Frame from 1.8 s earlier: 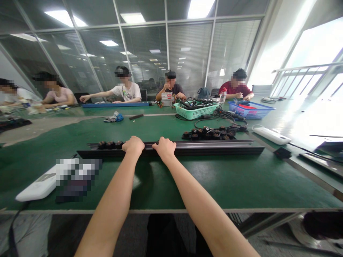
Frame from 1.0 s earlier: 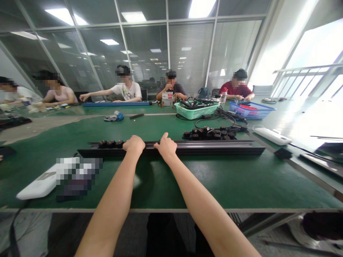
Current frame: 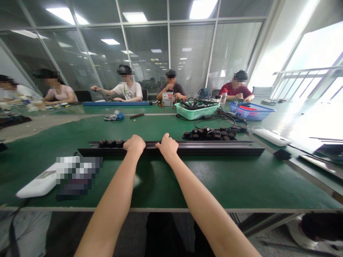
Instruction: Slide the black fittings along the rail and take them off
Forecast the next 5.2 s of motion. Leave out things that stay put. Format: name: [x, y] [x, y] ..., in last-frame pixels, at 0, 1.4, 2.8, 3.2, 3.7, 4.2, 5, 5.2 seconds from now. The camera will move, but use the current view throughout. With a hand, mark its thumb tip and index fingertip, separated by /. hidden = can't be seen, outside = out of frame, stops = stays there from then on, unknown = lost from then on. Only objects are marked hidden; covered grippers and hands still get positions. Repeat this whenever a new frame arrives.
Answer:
right hand: [159, 144]/[165, 139] [161, 143]/[165, 140] [163, 143]/[168, 140] [163, 143]/[168, 141] [162, 143]/[169, 140] [163, 143]/[168, 140] [165, 142]/[167, 139] [166, 142]/[168, 139]

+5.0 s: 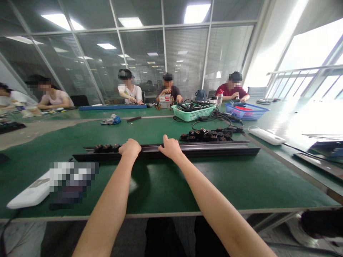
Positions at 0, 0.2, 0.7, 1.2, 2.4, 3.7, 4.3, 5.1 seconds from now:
right hand: [162, 146]/[164, 142] [163, 146]/[165, 142] [163, 145]/[166, 141] [164, 145]/[168, 141] [166, 145]/[169, 141] [167, 144]/[170, 143] stops

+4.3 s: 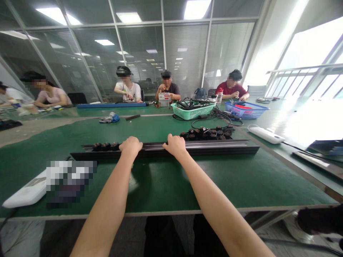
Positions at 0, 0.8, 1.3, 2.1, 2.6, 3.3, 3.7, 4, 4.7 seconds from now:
left hand: [142, 143]/[135, 142] [142, 144]/[135, 143] [143, 144]/[137, 144] [145, 144]/[139, 143] [146, 143]/[138, 143] [150, 144]/[143, 143] stops
right hand: [166, 143]/[170, 141] [169, 143]/[171, 141] [170, 142]/[173, 140] [169, 143]/[173, 140] [171, 142]/[174, 140] [172, 144]/[174, 140] [172, 143]/[174, 140] [172, 143]/[175, 141] [175, 142]/[177, 141]

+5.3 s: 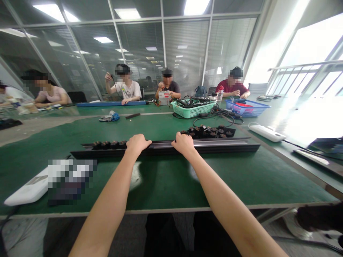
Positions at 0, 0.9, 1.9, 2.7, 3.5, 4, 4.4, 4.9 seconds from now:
right hand: [176, 141]/[178, 139] [179, 140]/[181, 139] [180, 140]/[181, 139] [182, 140]/[184, 138] [184, 140]/[186, 138] [182, 141]/[188, 137] [183, 141]/[187, 138] [185, 141]/[190, 137]

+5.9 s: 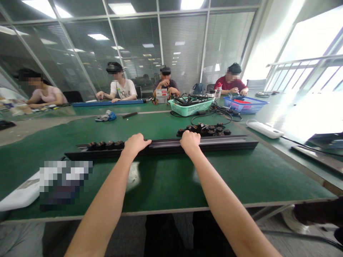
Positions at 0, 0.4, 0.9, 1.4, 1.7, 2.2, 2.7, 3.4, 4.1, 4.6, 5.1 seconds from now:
right hand: [185, 139]/[187, 136] [187, 139]/[189, 136] [187, 139]/[189, 136] [187, 139]/[189, 137] [186, 139]/[190, 138] [189, 139]/[192, 137] [188, 140]/[194, 137] [189, 140]/[194, 137] [190, 140]/[196, 137] [192, 140]/[197, 137] [194, 140]/[196, 137]

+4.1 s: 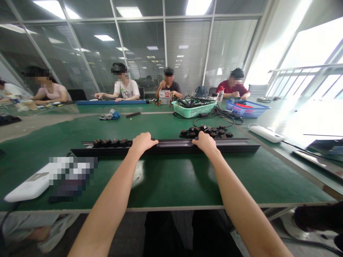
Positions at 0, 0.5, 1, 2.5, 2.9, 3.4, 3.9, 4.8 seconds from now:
right hand: [194, 141]/[199, 138] [195, 141]/[200, 138] [197, 141]/[199, 138] [197, 141]/[203, 138] [198, 140]/[203, 138] [200, 140]/[204, 138] stops

